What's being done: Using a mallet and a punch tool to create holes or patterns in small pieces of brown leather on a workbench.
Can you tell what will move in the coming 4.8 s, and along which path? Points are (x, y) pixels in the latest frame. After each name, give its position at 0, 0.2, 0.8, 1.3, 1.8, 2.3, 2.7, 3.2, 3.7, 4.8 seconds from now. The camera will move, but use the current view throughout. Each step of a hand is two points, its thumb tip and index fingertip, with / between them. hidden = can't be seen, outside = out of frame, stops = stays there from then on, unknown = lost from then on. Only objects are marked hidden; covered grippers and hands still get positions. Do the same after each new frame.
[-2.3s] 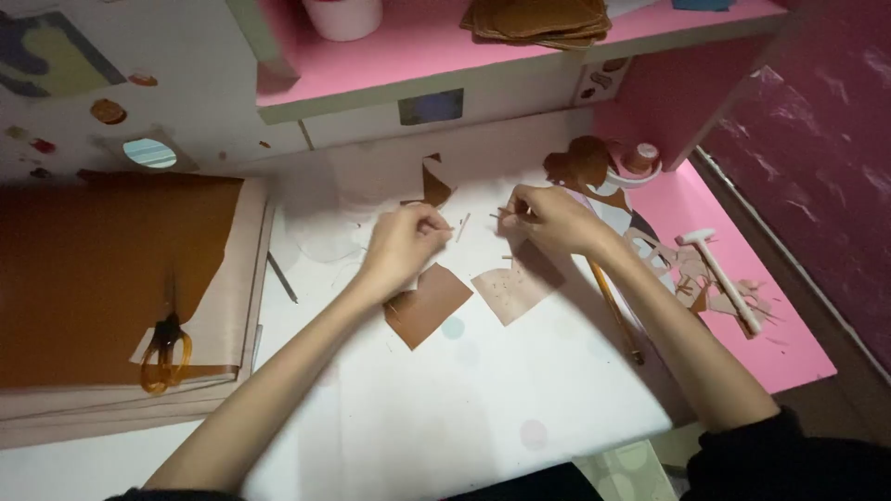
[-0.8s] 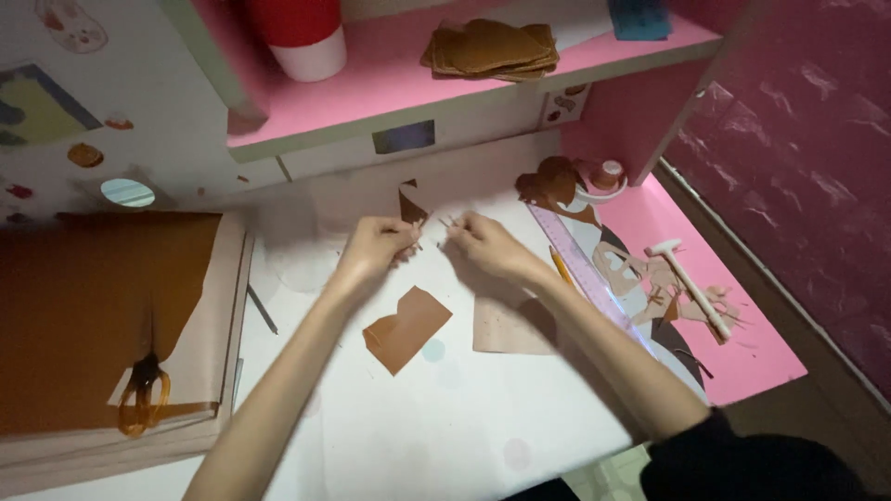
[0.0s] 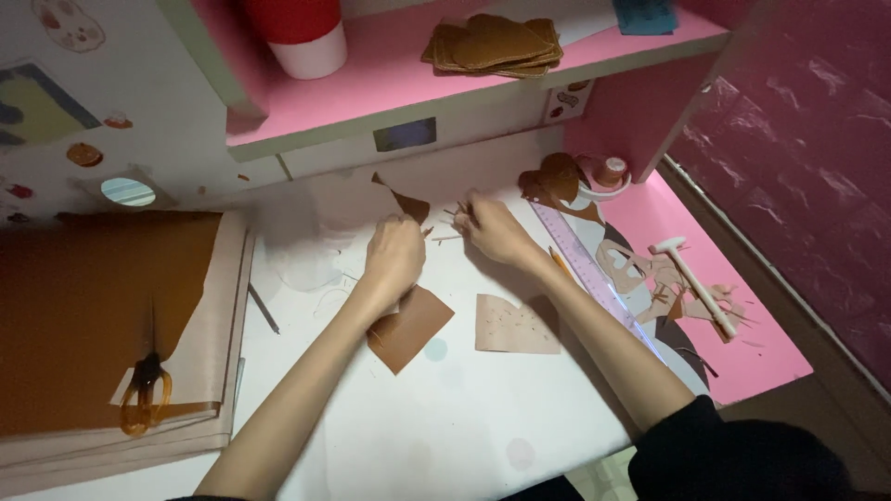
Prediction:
triangular brown leather scrap: (409, 205) (409, 205) (409, 205) (405, 211) (531, 249) (680, 293) stops
bunch of thin leather strips: (457, 213) (469, 210) (512, 184) (501, 201) stops
left hand: (417, 238)/(407, 237) (432, 228)/(426, 231) (493, 208)/(481, 217) (412, 222)/(411, 201) (556, 181)/(565, 163) (524, 198)/(534, 183) (326, 237)/(329, 236) (346, 271)/(349, 283) (255, 272)/(264, 266) (323, 277)/(305, 296)
right hand: (453, 218)/(464, 222) (466, 215)/(476, 214) (511, 185)/(515, 176) (524, 182)/(526, 172) (488, 198)/(492, 197) (466, 213)/(473, 210) (462, 220)/(457, 211) (415, 327)/(415, 309) (417, 250)/(432, 280) (644, 258)/(648, 252)

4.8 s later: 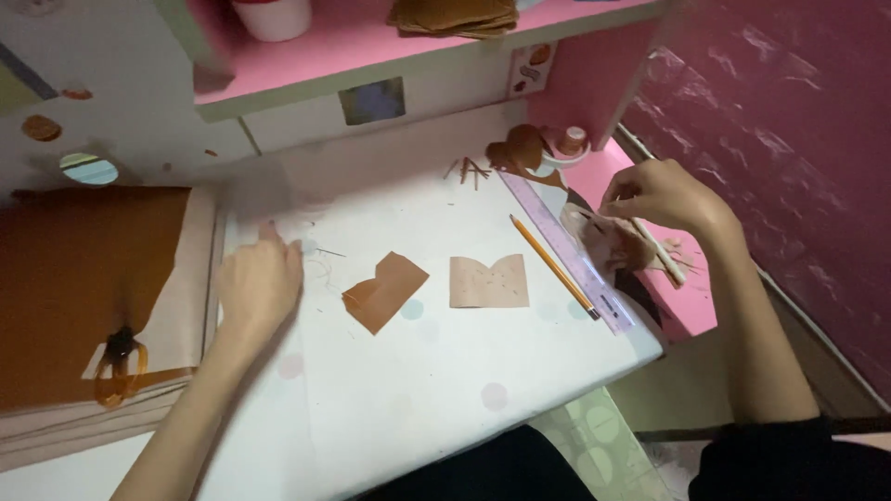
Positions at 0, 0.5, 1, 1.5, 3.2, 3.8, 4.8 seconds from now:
left hand: (296, 245)/(278, 266) (365, 265)/(353, 275) (352, 256)/(344, 267) (210, 217)/(187, 194) (169, 282)/(206, 241) (219, 330)/(217, 327) (234, 320)/(233, 313)
right hand: (601, 214)/(605, 209) (521, 250)/(524, 242) (470, 168)/(474, 171) (428, 179)/(438, 185) unknown

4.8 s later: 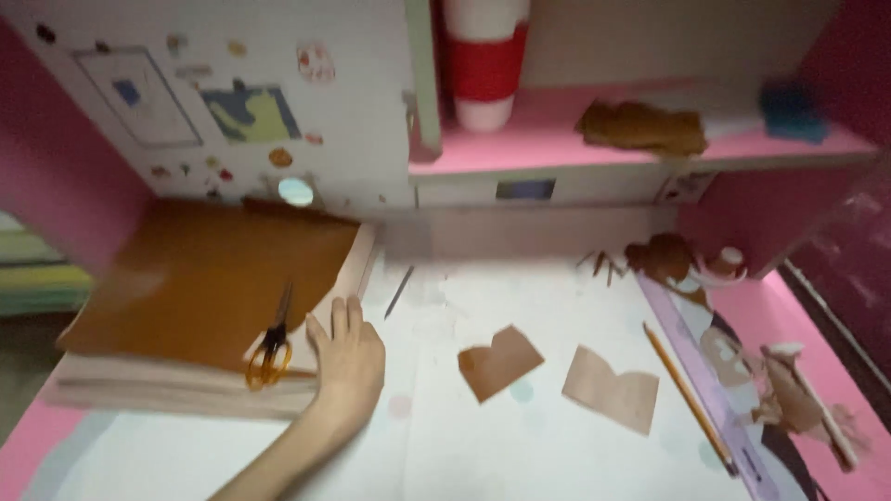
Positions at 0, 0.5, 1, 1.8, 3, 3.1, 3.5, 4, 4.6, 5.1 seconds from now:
white mallet: (813, 401) (813, 401) (813, 401) (813, 401) (845, 364) (848, 356) (599, 309) (528, 294) (519, 299) (491, 329)
metal punch tool: hidden (470, 307) (483, 339) (422, 336) (459, 357) (460, 356) (465, 359) (469, 361) (470, 361) (456, 348)
left hand: (360, 349)/(359, 342) (469, 306)/(467, 297) (494, 348)/(498, 349) (426, 327)/(429, 338) (458, 361)/(467, 375) (459, 361)/(469, 375) (466, 362)/(476, 369) (471, 367)/(478, 376) (473, 366)/(481, 380) (458, 352)/(469, 355)

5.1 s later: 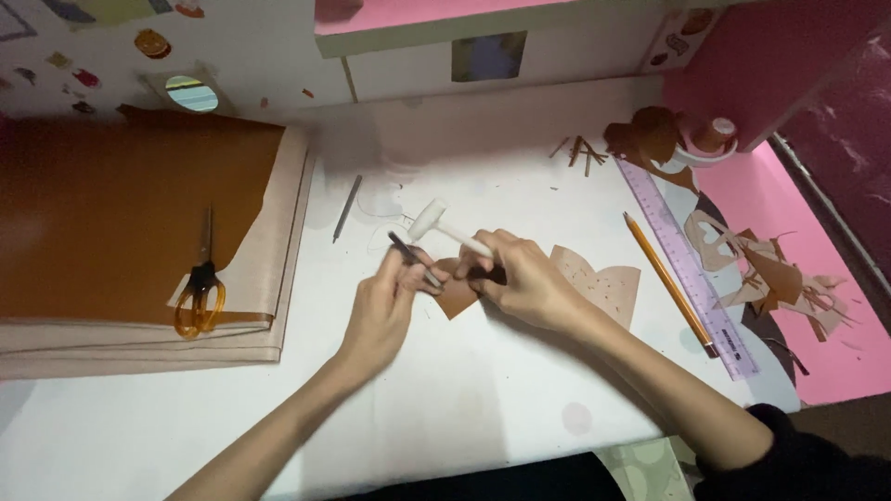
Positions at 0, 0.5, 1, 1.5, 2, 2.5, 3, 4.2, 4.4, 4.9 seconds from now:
white mallet: (452, 234) (450, 241) (447, 253) (458, 237) (454, 235) (458, 234) (468, 226) (472, 220) (487, 180) (497, 227)
metal punch tool: (414, 260) (412, 262) (402, 275) (431, 249) (405, 219) (400, 241) (399, 251) (414, 256) (412, 256) (423, 256)
brown notched leather piece: (458, 288) (460, 283) (460, 285) (469, 275) (464, 264) (465, 265) (470, 260) (466, 263) (477, 261) (477, 263)
left hand: (416, 264)/(430, 266) (423, 269)/(426, 269) (403, 261)/(414, 269) (435, 251)/(429, 256) (415, 232)/(415, 234) (418, 243)/(412, 247) (418, 249)/(411, 258) (436, 258)/(433, 264) (432, 258)/(434, 264) (442, 258)/(440, 267)
right hand: (468, 290)/(483, 273) (453, 306)/(475, 284) (456, 306)/(480, 286) (454, 292)/(481, 278) (454, 280)/(476, 273) (453, 286)/(477, 275) (455, 284)/(481, 271) (455, 281)/(484, 268) (488, 220)/(488, 247) (531, 226)/(538, 246)

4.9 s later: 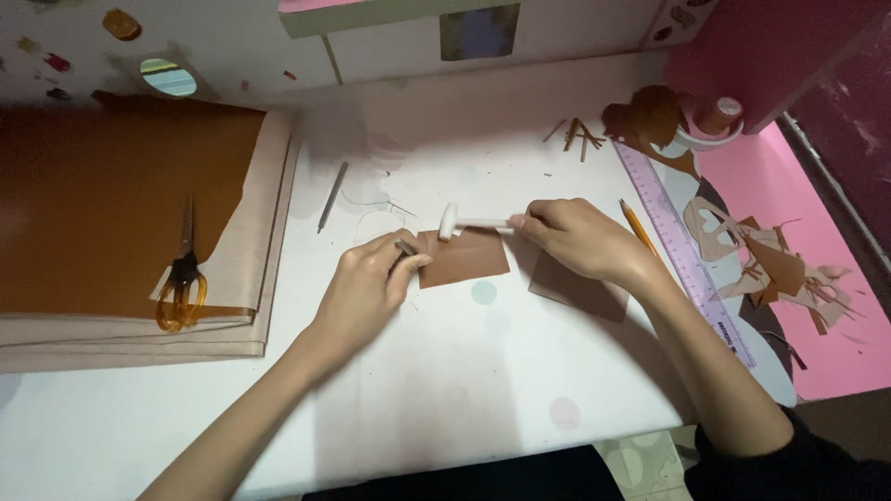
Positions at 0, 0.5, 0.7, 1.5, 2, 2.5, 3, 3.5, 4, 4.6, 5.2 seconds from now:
white mallet: (482, 223) (481, 173) (479, 176) (475, 180) (516, 160) (474, 183) (470, 180) (477, 193) (461, 236) (516, 145) (462, 226)
metal punch tool: (408, 250) (398, 249) (397, 248) (408, 247) (414, 244) (413, 246) (417, 246) (421, 244) stops
right hand: (521, 218)/(529, 239) (499, 261)/(513, 232) (494, 255)/(512, 230) (495, 253)/(513, 231) (530, 206)/(539, 217) (482, 259)/(508, 234) (479, 255)/(508, 233) (536, 212)/(522, 260) (543, 261)/(566, 258) (576, 239)/(588, 282) (526, 245)/(545, 295)

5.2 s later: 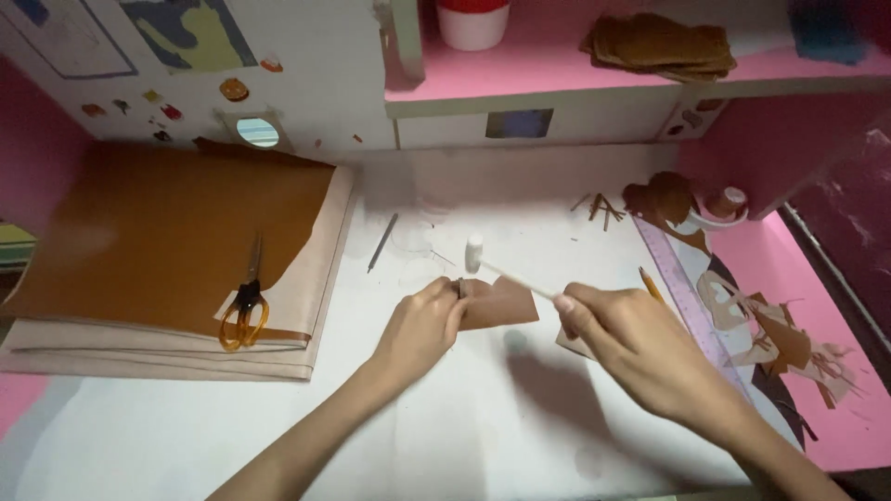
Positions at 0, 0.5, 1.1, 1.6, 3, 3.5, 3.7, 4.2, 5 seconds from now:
white mallet: (511, 277) (563, 225) (504, 292) (497, 224) (537, 209) (535, 262) (505, 294) (556, 257) (462, 247)
metal punch tool: (461, 289) (459, 286) (463, 288) (439, 284) (464, 291) stops
brown notched leather piece: (498, 303) (498, 303) (498, 303) (480, 305) (498, 303) (498, 303) (498, 303) (498, 303) (473, 308)
right hand: (566, 297)/(579, 343) (610, 307)/(616, 331) (556, 328)/(576, 333) (494, 301)/(513, 290) (576, 235)/(580, 286) (594, 322)/(600, 353) (552, 327)/(574, 359) (586, 324)/(597, 341) (485, 313)/(497, 308)

